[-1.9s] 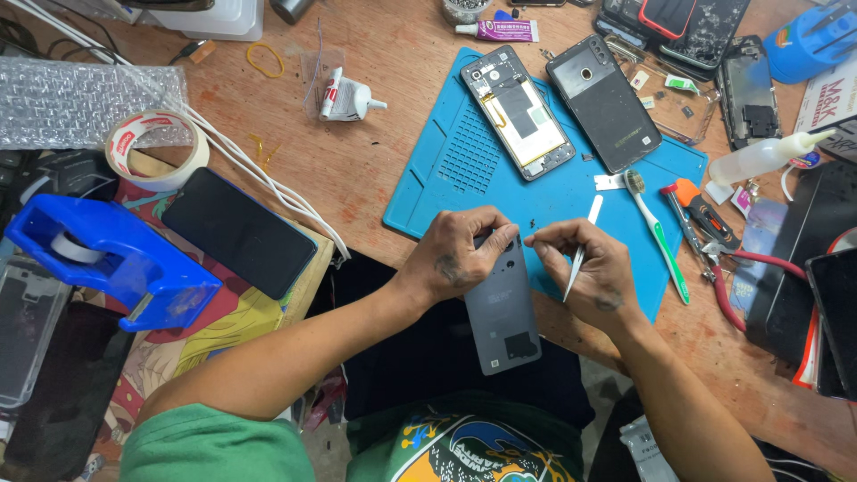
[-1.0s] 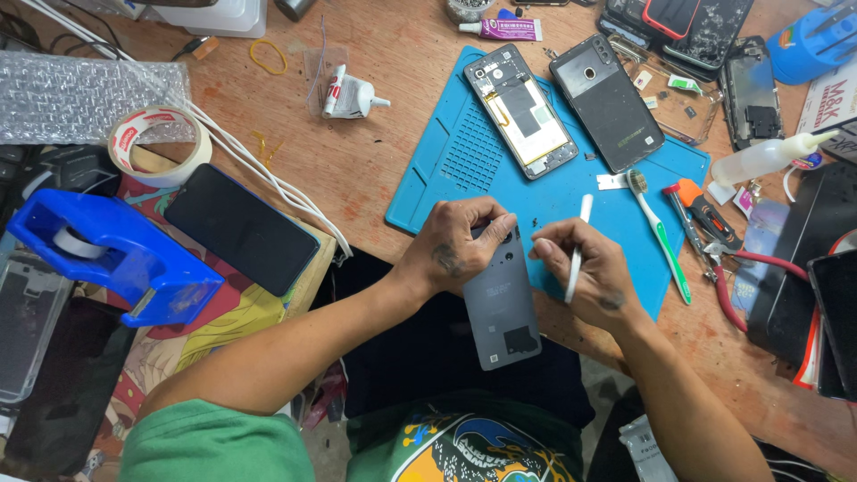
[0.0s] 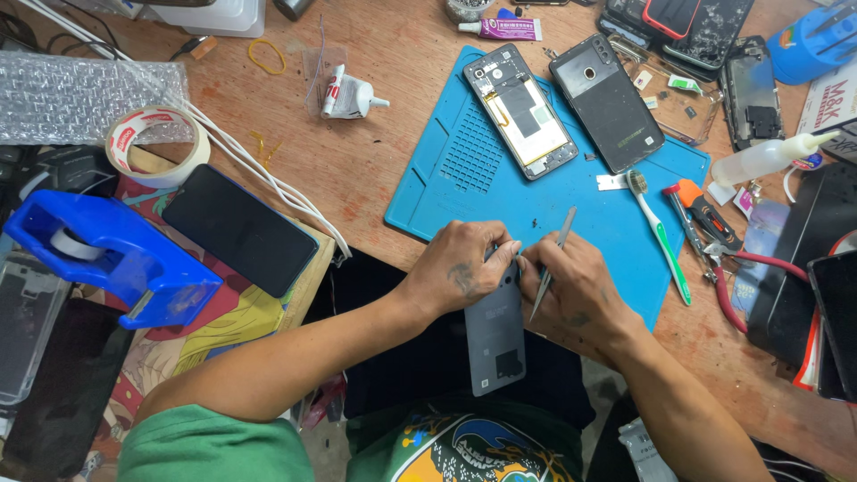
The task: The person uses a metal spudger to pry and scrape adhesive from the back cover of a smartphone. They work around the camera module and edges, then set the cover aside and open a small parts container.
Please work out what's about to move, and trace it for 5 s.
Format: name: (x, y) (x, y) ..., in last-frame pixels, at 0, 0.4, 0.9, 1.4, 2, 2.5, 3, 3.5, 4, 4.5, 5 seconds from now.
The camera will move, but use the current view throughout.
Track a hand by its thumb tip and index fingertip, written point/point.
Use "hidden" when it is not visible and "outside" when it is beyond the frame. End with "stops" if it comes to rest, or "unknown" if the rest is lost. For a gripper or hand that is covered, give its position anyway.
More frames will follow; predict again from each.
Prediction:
dark gray phone back cover: (494, 323) (492, 323) (487, 304) (489, 298) (480, 267) (496, 287) (518, 298) (526, 295) (530, 295) (520, 288) (524, 300)
metal tweezers (spudger): (552, 264) (553, 264) (555, 269) (578, 271) (561, 343) (581, 255) (571, 261) (571, 258) (579, 259) (576, 261) (564, 263)
left hand: (516, 245)/(505, 263) (516, 247)/(502, 261) (509, 232)/(496, 246) (510, 217)/(498, 237) (488, 185)/(477, 206) (507, 208)/(501, 226) (516, 218)/(511, 231) (519, 224)/(501, 246) (518, 219)/(501, 241) (512, 213)/(494, 237) (523, 236)/(501, 261)
right hand: (523, 263)/(535, 266) (523, 267)/(535, 270) (528, 278)/(537, 280) (547, 255)/(550, 277) (537, 389)/(534, 370) (536, 258)/(543, 261) (532, 258)/(533, 267) (534, 252)/(532, 262) (541, 252)/(539, 264) (537, 258)/(532, 259) (526, 262)/(540, 276)

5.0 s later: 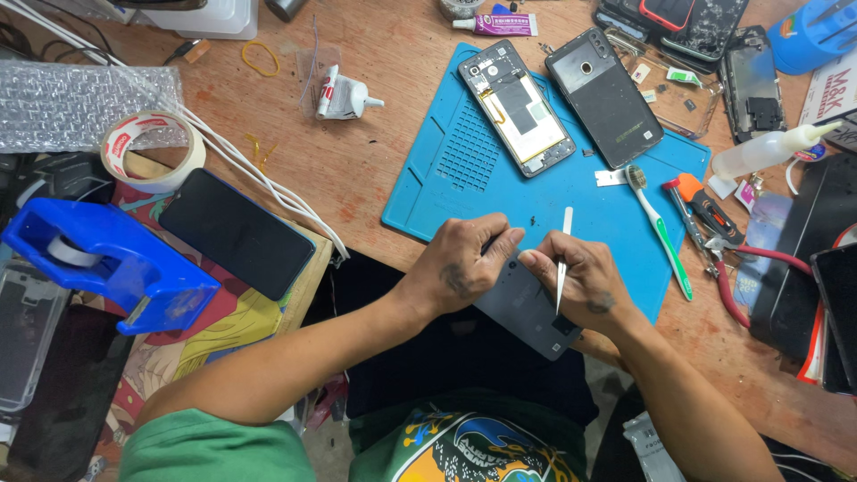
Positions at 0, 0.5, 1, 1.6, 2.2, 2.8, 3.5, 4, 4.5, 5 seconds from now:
dark gray phone back cover: (522, 297) (525, 304) (533, 297) (526, 300) (518, 293) (510, 294) (511, 285) (510, 283) (516, 290) (517, 293)
metal tweezers (spudger): (562, 260) (565, 261) (585, 260) (576, 258) (572, 255) (553, 256) (569, 246) (566, 249) stops
left hand: (521, 233)/(499, 258) (524, 235)/(498, 267) (485, 171)/(468, 206) (523, 227)/(490, 253) (510, 215)/(481, 251) (513, 223)/(484, 262) (505, 207)/(477, 249) (509, 212)/(479, 247) (516, 219)/(484, 250) (526, 236)/(497, 263)
right hand: (525, 259)/(539, 273) (528, 257)/(539, 279) (543, 262)/(544, 272) (535, 265)/(539, 269) (532, 260)/(529, 260) (528, 266)/(529, 253) (533, 240)/(541, 243) (522, 249)/(527, 245) (533, 258)/(528, 260) (529, 251)/(543, 270)

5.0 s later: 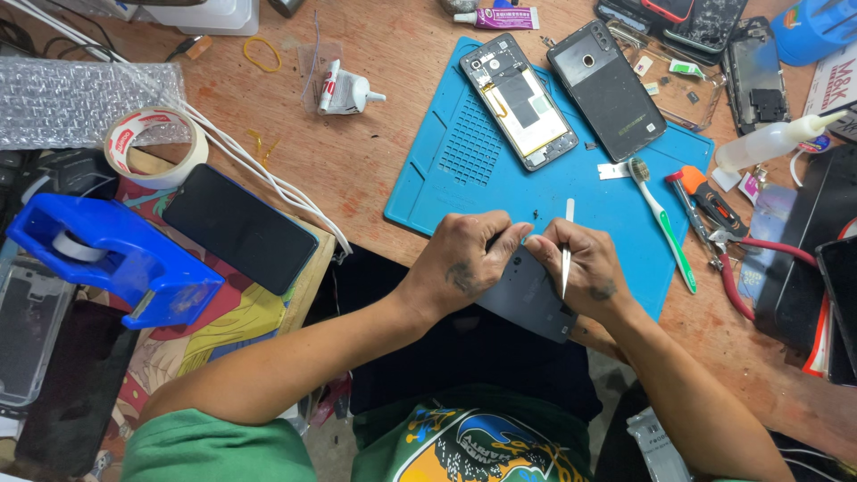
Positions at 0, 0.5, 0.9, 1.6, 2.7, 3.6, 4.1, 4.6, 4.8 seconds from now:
dark gray phone back cover: (518, 288) (519, 289) (515, 276) (535, 250) (529, 277) (519, 284) stops
metal tweezers (spudger): (566, 249) (568, 248) (574, 243) (627, 220) (614, 234) (597, 241) (601, 237) stops
left hand: (527, 230)/(498, 258) (520, 211)/(485, 243) (517, 206)/(483, 238) (509, 201)/(501, 210) (501, 249)/(529, 248) (502, 257)/(518, 257) (511, 256)/(507, 256) (510, 256)/(505, 258) (512, 249)/(499, 252)
right hand: (530, 245)/(545, 264) (535, 253)/(532, 256) (537, 243)/(531, 240) (578, 212)/(588, 211) (561, 239)/(575, 236) (546, 248)/(559, 243) stops

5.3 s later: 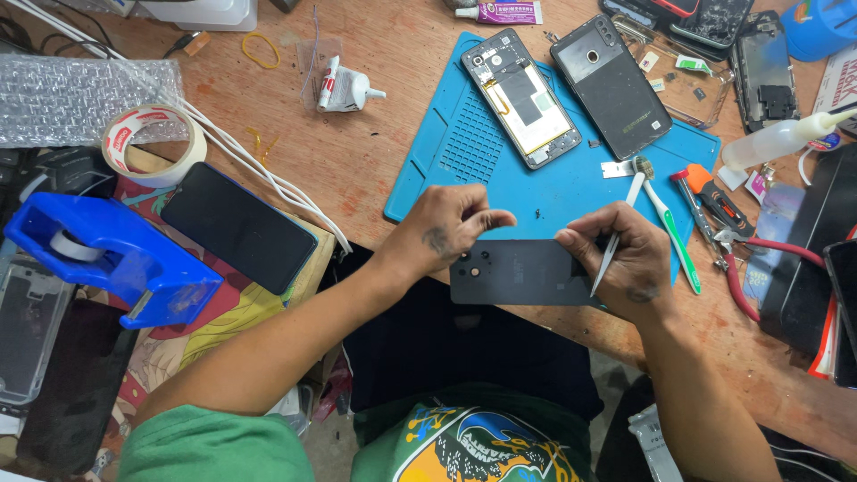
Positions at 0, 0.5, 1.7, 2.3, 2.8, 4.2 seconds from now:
dark gray phone back cover: (524, 272) (519, 274) (516, 278) (516, 278) (558, 235) (534, 232)
metal tweezers (spudger): (617, 234) (609, 236) (600, 240) (600, 239) (661, 215) (680, 226)
left hand: (514, 219)/(480, 231) (493, 213)/(485, 212) (511, 223)/(493, 233) (513, 250)/(509, 250) (476, 169)/(464, 192) (485, 161)/(461, 198)
right hand: (560, 237)/(574, 234) (553, 241)/(567, 238) (545, 247)/(560, 242) (549, 243)/(563, 238) (614, 196)/(625, 206) (655, 185)/(646, 225)

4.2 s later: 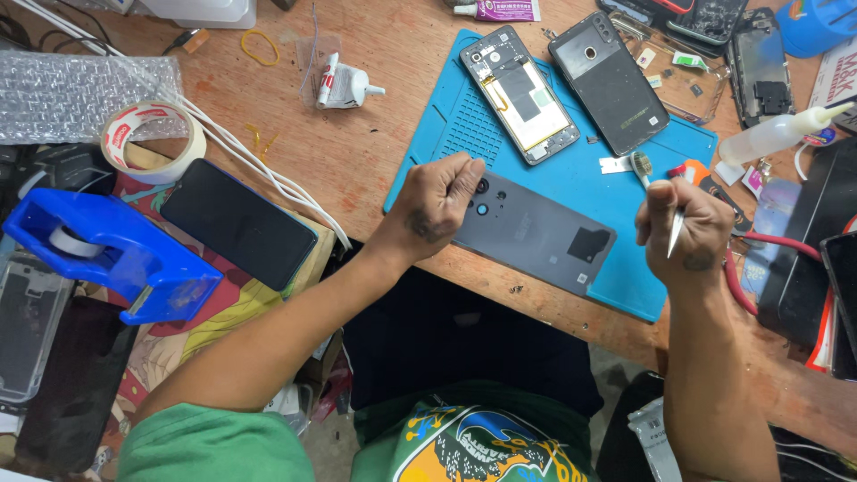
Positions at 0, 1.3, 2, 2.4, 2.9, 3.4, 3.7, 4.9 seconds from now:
dark gray phone back cover: (533, 230) (530, 211) (536, 143) (517, 147) (529, 172) (512, 214) (501, 202) (482, 180)
metal tweezers (spudger): (678, 224) (648, 215) (643, 218) (598, 228) (597, 227) (578, 236) (574, 240) (564, 255)
left hand: (483, 160)/(460, 197) (474, 157)/(462, 188) (468, 154)/(477, 180) (504, 193)/(487, 221) (512, 208)/(494, 224) (522, 217)/(509, 243) (510, 204)/(498, 232) (490, 175)/(474, 215)
right hand: (652, 184)/(644, 223) (613, 192)/(618, 221) (612, 196)/(602, 190) (567, 213)/(559, 222) (557, 220)/(549, 211) (542, 229)/(544, 242) (539, 235)/(540, 246) (530, 251)/(526, 263)

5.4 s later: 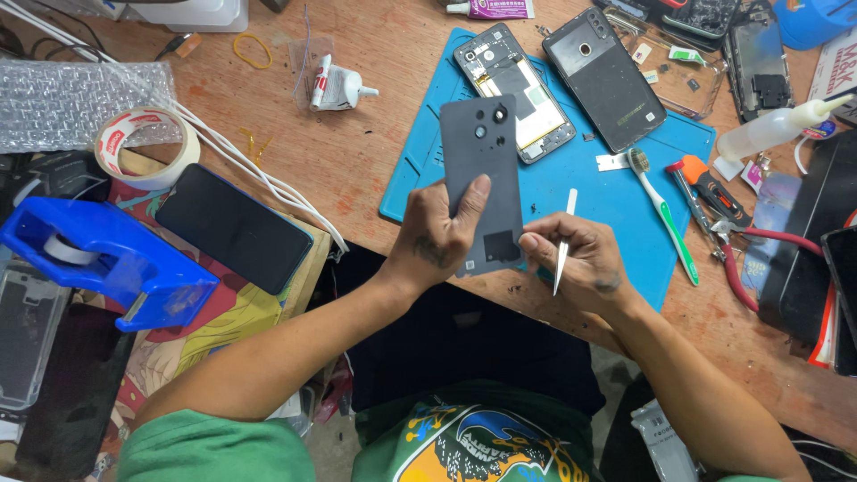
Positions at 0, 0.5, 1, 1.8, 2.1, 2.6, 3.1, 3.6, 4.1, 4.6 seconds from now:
dark gray phone back cover: (482, 185) (474, 173) (462, 156) (453, 157) (455, 150) (500, 166) (519, 156) (550, 190) (539, 203) (555, 195)
metal tweezers (spudger): (564, 242) (561, 248) (557, 249) (549, 259) (579, 256) (571, 241) (605, 234) (586, 253) (572, 264) (583, 252)
left hand: (486, 179)/(475, 214) (483, 172)/(472, 208) (473, 162)/(466, 201) (460, 156)/(462, 184) (464, 151)/(454, 201) (505, 183)/(483, 217) (493, 206)/(507, 206) (510, 223)/(506, 226) (512, 212)/(492, 237) (517, 222)/(509, 229)
right hand: (526, 243)/(520, 235) (526, 244)/(528, 258) (522, 251)/(519, 250) (509, 267)/(505, 223) (547, 244)/(550, 268) (533, 236)/(536, 245) (566, 213)/(564, 224) (534, 237)/(531, 226) (517, 247)/(516, 236) (532, 234)/(527, 226)

